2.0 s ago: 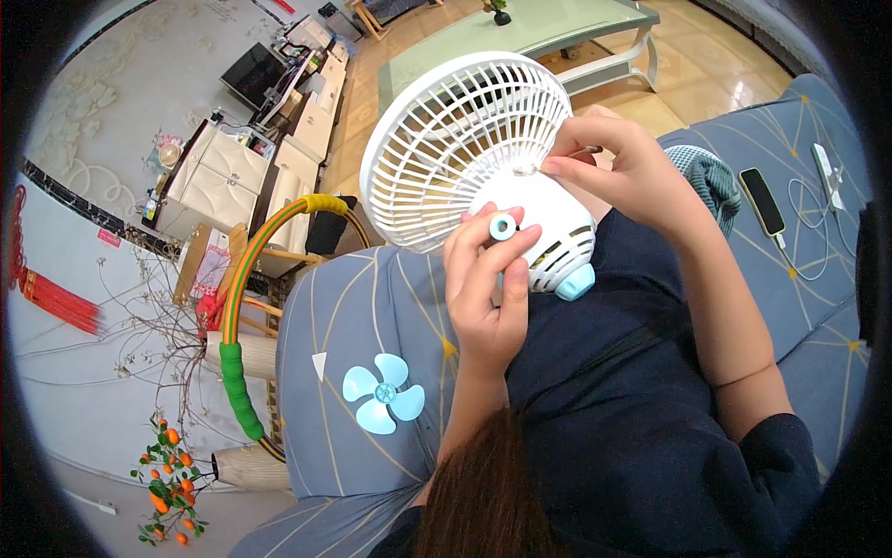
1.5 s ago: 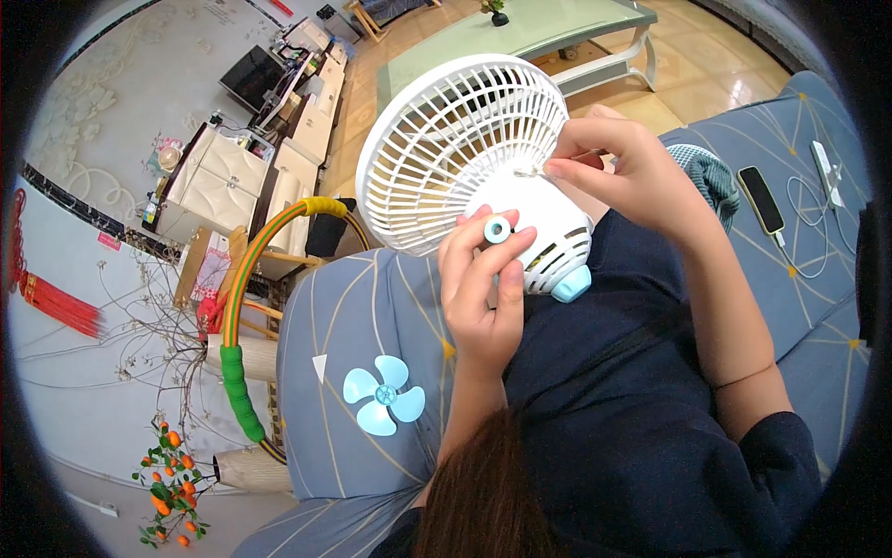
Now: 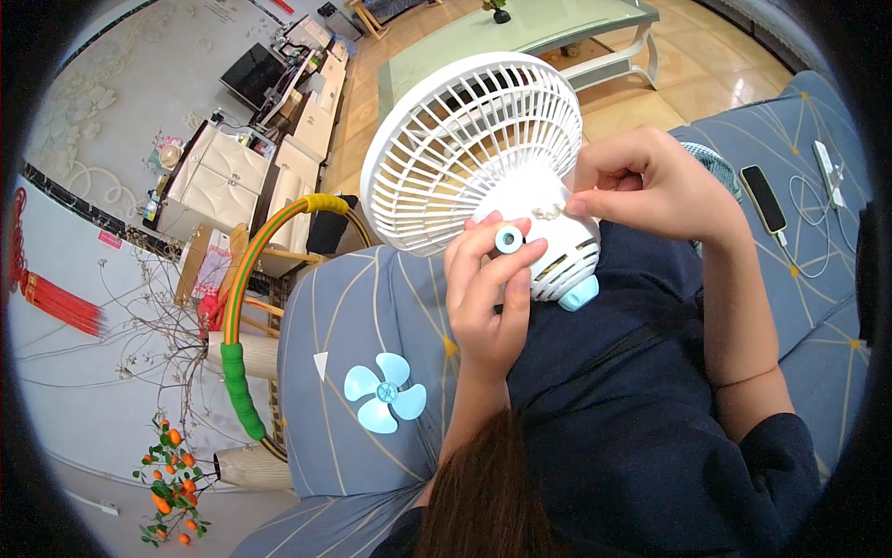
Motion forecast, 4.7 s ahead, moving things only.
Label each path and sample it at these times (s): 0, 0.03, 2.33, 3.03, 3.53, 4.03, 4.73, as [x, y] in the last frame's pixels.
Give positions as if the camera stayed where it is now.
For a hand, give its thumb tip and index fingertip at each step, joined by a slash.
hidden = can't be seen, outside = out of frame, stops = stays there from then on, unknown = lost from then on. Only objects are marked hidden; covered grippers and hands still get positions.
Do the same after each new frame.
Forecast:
cotton swab: [562, 209] [563, 203] [566, 195] stops
right hand: [580, 211]/[600, 206] [579, 204]/[600, 201] [581, 199]/[588, 186] [577, 195]/[587, 183] [574, 198]/[582, 188] [573, 193]/[586, 186] [576, 202]/[588, 190]

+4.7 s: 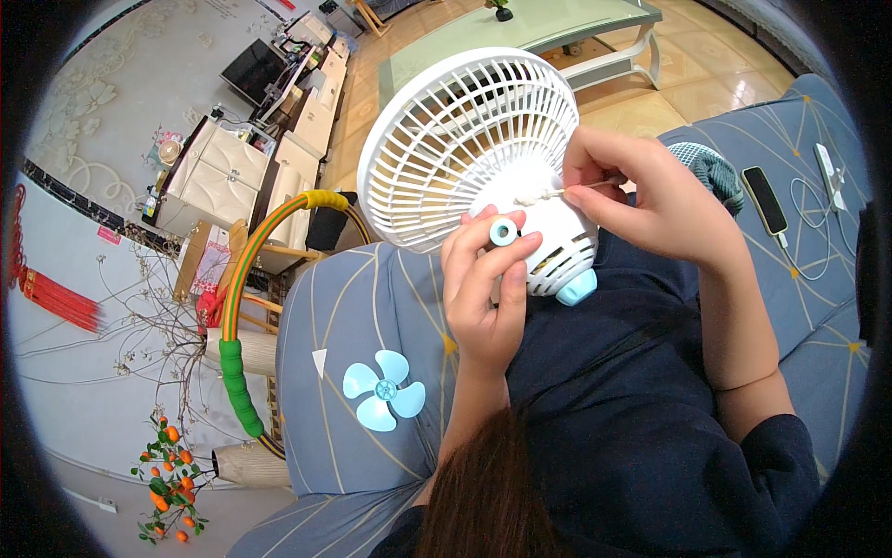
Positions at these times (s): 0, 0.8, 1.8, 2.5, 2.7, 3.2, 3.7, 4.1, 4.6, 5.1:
small white desk fan: hidden [497, 174] [494, 170] [488, 173] [482, 175] [480, 175] [472, 172] [483, 172] stops
cotton swab: [562, 193] [566, 193] [550, 171] [545, 179] [558, 224] [544, 183] [577, 229] [547, 196] [541, 183] [561, 218]
right hand: [578, 200]/[589, 188] [576, 193]/[589, 184] [571, 185]/[583, 176] [565, 188]/[579, 183] [580, 228]/[592, 215] [562, 189]/[574, 187] [586, 242]/[595, 235] [564, 199]/[575, 200] [556, 191]/[573, 192] [577, 223]/[592, 219]

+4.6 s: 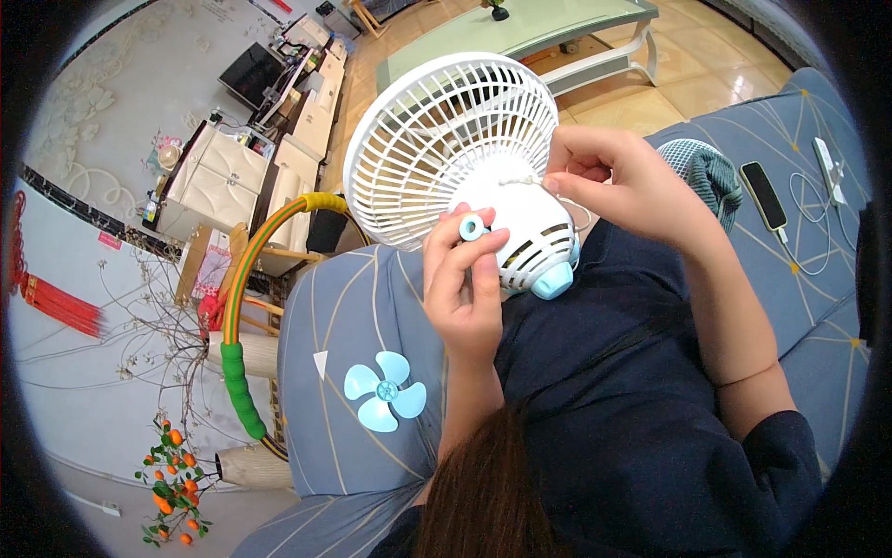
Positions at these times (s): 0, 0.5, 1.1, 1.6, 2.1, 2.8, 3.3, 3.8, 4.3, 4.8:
small white desk fan: [475, 172] [479, 177] [488, 178] [478, 196] stops
cotton swab: [537, 181] [556, 216] [545, 184] [536, 202] [535, 200] [536, 193] stops
left hand: [491, 252]/[499, 236] [500, 258]/[509, 243] [515, 266]/[527, 250] [421, 345]/[430, 349] outside outside outside outside outside outside
right hand: [551, 190]/[568, 190] [572, 221]/[587, 217] [564, 194]/[582, 190] [561, 206]/[572, 202] [561, 212]/[575, 202] [562, 201]/[575, 195] stops

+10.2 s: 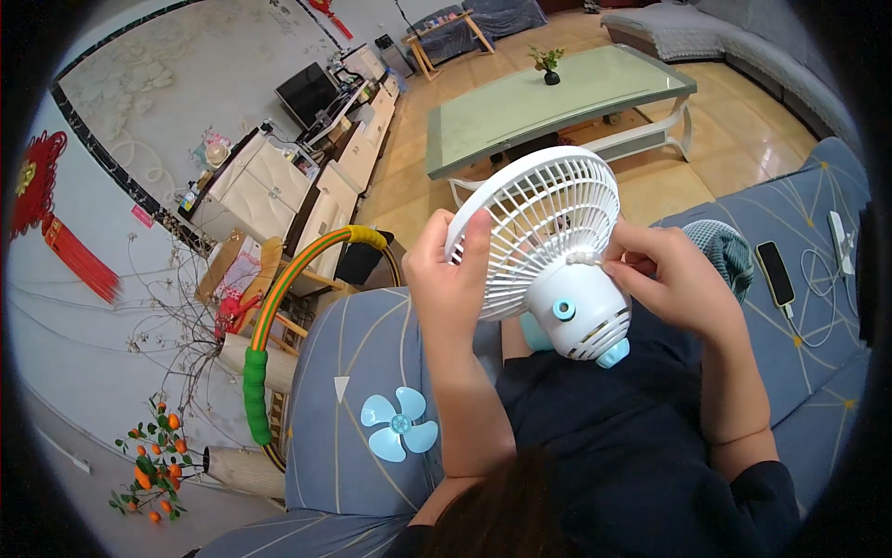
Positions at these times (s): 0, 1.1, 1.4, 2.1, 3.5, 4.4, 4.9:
small white desk fan: [552, 258] [577, 270] [579, 269] [579, 270] [561, 265] [570, 267] [573, 265]
cotton swab: [598, 262] [574, 219] [573, 219] [567, 216] [552, 228] [555, 221] [570, 211]
left hand: [479, 212]/[470, 232] [507, 222]/[491, 267] [508, 224]/[489, 270] [511, 225]/[495, 266] [487, 219]/[477, 267] [487, 222]/[498, 230] [490, 223]/[500, 224]
right hand: [613, 276]/[620, 267] [587, 230]/[602, 230] [585, 231]/[601, 229] [586, 225]/[600, 227] [581, 245]/[586, 248] [582, 234]/[592, 236] [591, 222]/[603, 229]

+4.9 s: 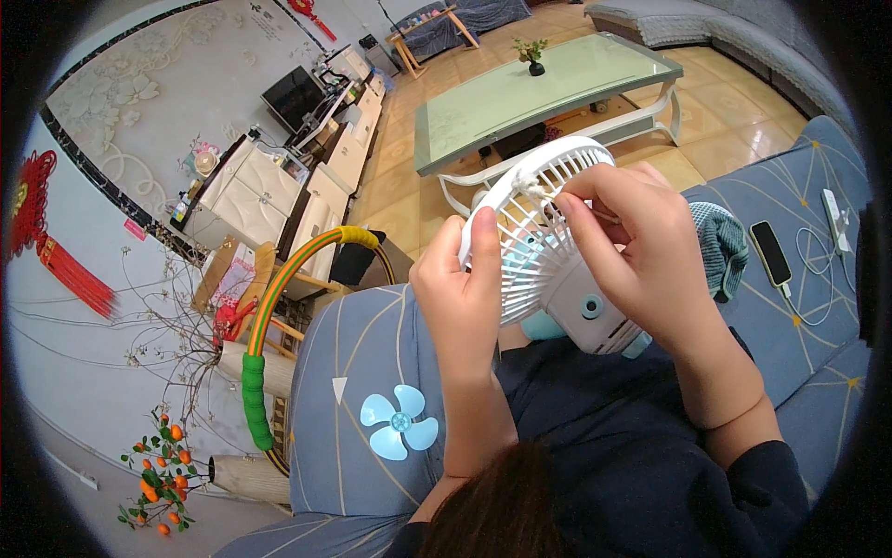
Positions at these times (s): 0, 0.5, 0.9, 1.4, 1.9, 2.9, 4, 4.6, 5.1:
small white desk fan: [562, 252] [559, 253] [570, 258] [570, 258] [571, 257] [580, 261] [576, 260] [553, 246] [543, 244]
cotton swab: [553, 197] [551, 206] [558, 195] [566, 204] [567, 203] [573, 212] [565, 209] [596, 207] [742, 195]
left hand: [474, 214]/[485, 215] [477, 212]/[476, 256] [493, 215]/[483, 259] [493, 216]/[481, 261] [485, 216]/[499, 231] [510, 220]/[504, 257] [506, 219]/[491, 262] [463, 208]/[477, 213] [441, 204]/[461, 223]
right hand: [576, 207]/[589, 212] [575, 211]/[577, 223] [575, 202]/[580, 209] [576, 214]/[586, 210] [578, 211]/[595, 213] [585, 216]/[597, 218] [581, 214]/[600, 215] [609, 214]/[618, 211] [746, 194]/[752, 196]

